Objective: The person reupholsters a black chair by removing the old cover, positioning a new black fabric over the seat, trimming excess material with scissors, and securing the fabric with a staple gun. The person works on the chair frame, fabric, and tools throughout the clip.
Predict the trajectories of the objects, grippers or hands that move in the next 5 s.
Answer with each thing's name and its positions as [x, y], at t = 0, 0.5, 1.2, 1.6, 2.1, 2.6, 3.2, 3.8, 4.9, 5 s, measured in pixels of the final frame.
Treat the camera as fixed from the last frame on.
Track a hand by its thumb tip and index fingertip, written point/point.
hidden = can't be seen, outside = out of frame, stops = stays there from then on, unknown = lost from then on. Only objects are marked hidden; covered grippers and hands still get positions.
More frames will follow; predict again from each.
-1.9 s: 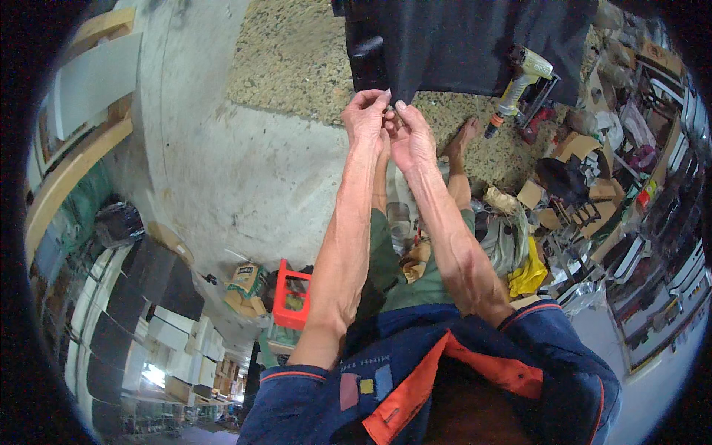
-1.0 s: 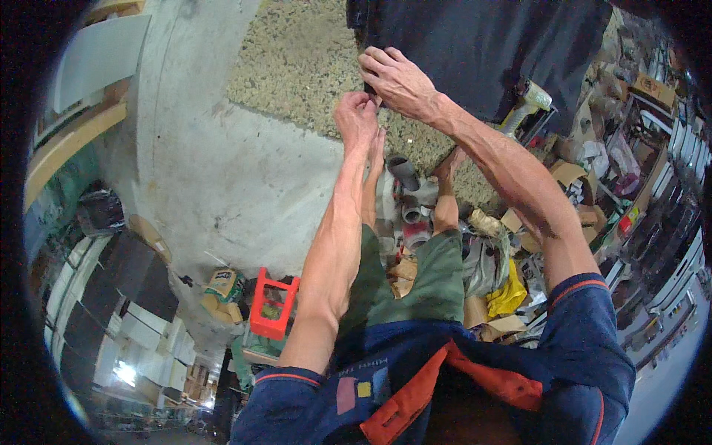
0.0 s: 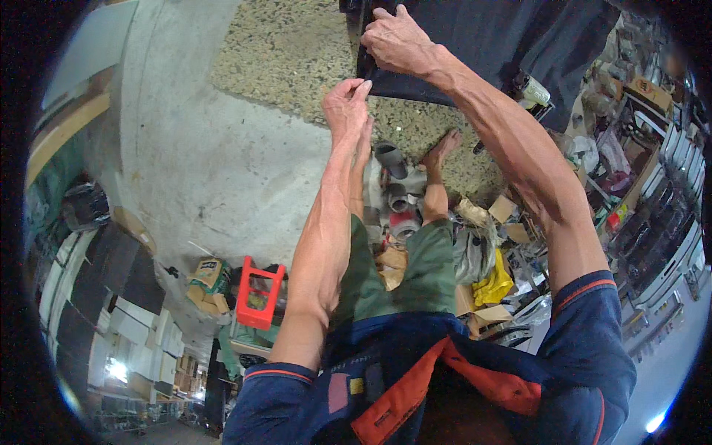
yellow pneumatic staple gun: [530, 98] [524, 106] [487, 131] [386, 126] [392, 123] [421, 124] [394, 98] [379, 85] [417, 83] [450, 89]
black fabric sheet: [489, 47] [473, 59] [468, 63] [469, 67] [473, 65] [471, 56] [467, 56] [469, 59] outside outside
left hand: [368, 84]/[364, 84] [364, 84]/[358, 84] [362, 79]/[352, 82] [359, 81]/[345, 87] [357, 83]/[344, 88] [359, 65]/[352, 62] [366, 31]/[357, 22] [365, 32]/[355, 24] [342, 68]/[339, 72] [353, 69]/[338, 70]
right hand: [379, 48]/[376, 45] [515, 114]/[550, 118] [466, 135]/[471, 132] [385, 143]/[389, 117] [389, 139]/[393, 120] [406, 130]/[407, 131] [386, 86]/[377, 89] [374, 71]/[371, 77] [401, 110]/[404, 69] [428, 111]/[447, 84]

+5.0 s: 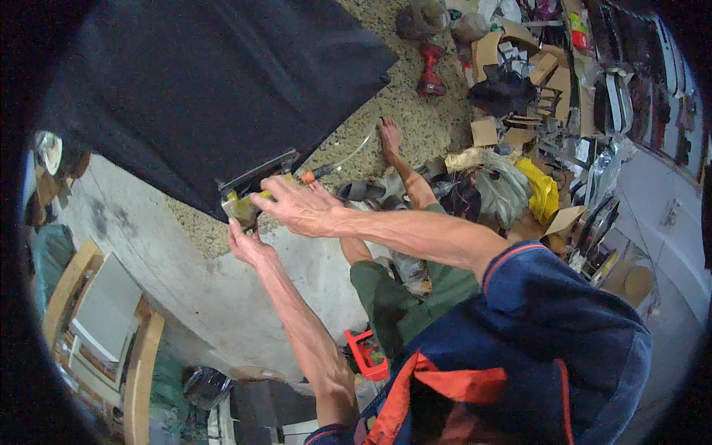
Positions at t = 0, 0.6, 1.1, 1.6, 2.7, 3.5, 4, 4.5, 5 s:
yellow pneumatic staple gun: [258, 192] [276, 176] [276, 176] [276, 176] [276, 176] [272, 189] [418, 118] [412, 101] [393, 111]
black fabric sheet: [217, 89] [210, 81] [206, 77] [210, 76] [215, 62] [205, 61] [205, 69] [202, 73] [193, 85]
left hand: [230, 220]/[231, 220] [235, 226]/[233, 234] [357, 86]/[365, 86] [356, 91]/[366, 91] [362, 71]/[362, 66] [366, 74]/[361, 62] [365, 75]/[361, 57] [370, 75]/[366, 56] [369, 70]/[371, 47]
right hand: [278, 204]/[258, 185] [379, 76]/[386, 86] [383, 74]/[387, 83] [378, 84]/[379, 80] [397, 79]/[396, 77] [244, 223]/[237, 213] [423, 148]/[411, 116] [421, 117]/[409, 91] [405, 122]/[396, 106]

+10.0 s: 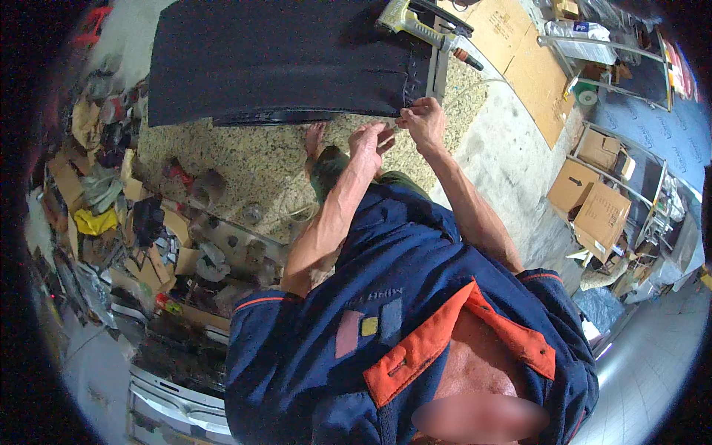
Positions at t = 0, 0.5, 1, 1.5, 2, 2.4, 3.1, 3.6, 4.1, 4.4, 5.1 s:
yellow pneumatic staple gun: [418, 23] [418, 23] [418, 23] [418, 23] [416, 17] [442, 123] [432, 130] [434, 111] [414, 124] [411, 121] [388, 104]
black fabric sheet: [278, 60] [280, 62] [281, 67] [278, 73] [272, 70] [278, 75] stops
left hand: [383, 118]/[381, 118] [387, 107]/[381, 114] [388, 109]/[384, 116] [396, 110]/[395, 122] [400, 112]/[397, 125] [401, 115]/[397, 126] [401, 112]/[398, 126] [394, 119]/[387, 122] [348, 117]/[348, 105] [347, 115]/[344, 104] [341, 116]/[339, 106]
right hand: [405, 110]/[413, 103] [405, 111]/[409, 116] [400, 110]/[399, 117] [406, 109]/[409, 111] [415, 35]/[416, 8] [432, 129]/[444, 133] [423, 138]/[430, 137] [421, 115]/[431, 114] [407, 133]/[420, 136] [403, 127]/[415, 131] [374, 98]/[383, 103]

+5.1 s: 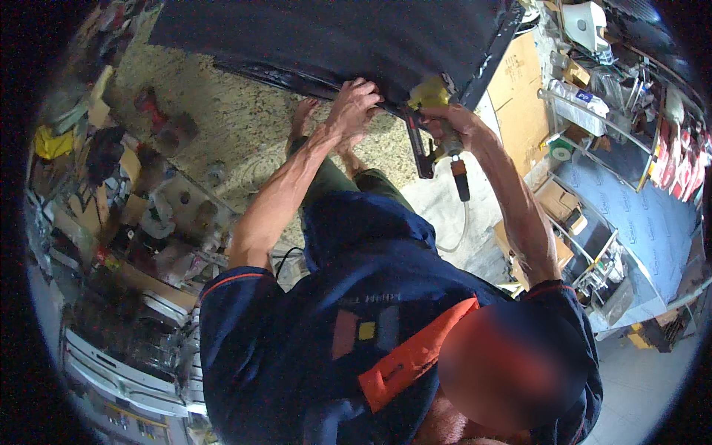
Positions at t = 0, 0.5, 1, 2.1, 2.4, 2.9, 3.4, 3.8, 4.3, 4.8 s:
yellow pneumatic staple gun: [434, 120] [434, 120] [433, 123] [390, 84] [378, 81] [334, 70] [301, 77] [291, 68] [269, 45] [256, 30]
black fabric sheet: [334, 39] [319, 32] [334, 24] [332, 30] [307, 15] outside outside outside outside outside
left hand: [377, 110]/[378, 99] [265, 54]/[258, 64] [258, 38]/[254, 41] [254, 46]/[241, 54] [259, 49]/[244, 58] [265, 53]/[253, 60] [263, 49]/[255, 58] [240, 40]/[237, 48] [244, 46]/[230, 52] [221, 41]/[214, 51]
right hand: [424, 108]/[429, 116] [427, 112]/[432, 119] [427, 116]/[428, 121] [382, 77]/[388, 84] [365, 72]/[370, 79] [317, 75]/[326, 81] [287, 81]/[299, 70] [276, 72]/[291, 73] [257, 37]/[262, 39] [243, 25]/[249, 28]

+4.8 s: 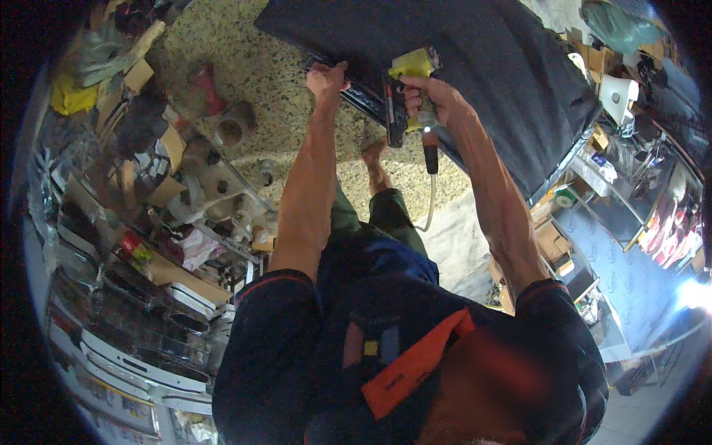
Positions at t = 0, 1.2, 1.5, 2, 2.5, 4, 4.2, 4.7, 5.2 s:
yellow pneumatic staple gun: [413, 91] [353, 45] [337, 36] [350, 47] [347, 43] [392, 106] [420, 153] [466, 261] [456, 285]
black fabric sheet: [462, 67] [419, 35] [419, 35] [417, 30] [425, 32] [458, 62] stops
left hand: [345, 63]/[333, 70] [286, 156]/[287, 159] [285, 125]/[285, 127] [302, 35]/[294, 45] [301, 37]/[293, 40] [290, 159]/[293, 163] [273, 182]/[277, 196] [352, 70]/[352, 76] [531, 185]/[541, 170]
right hand: [403, 80]/[406, 84] [339, 34]/[344, 39] [322, 39]/[328, 39] [334, 39]/[340, 41] [331, 33]/[337, 38] [383, 124]/[389, 124] [418, 178]/[423, 170] [460, 262]/[457, 266] [453, 286]/[451, 290]

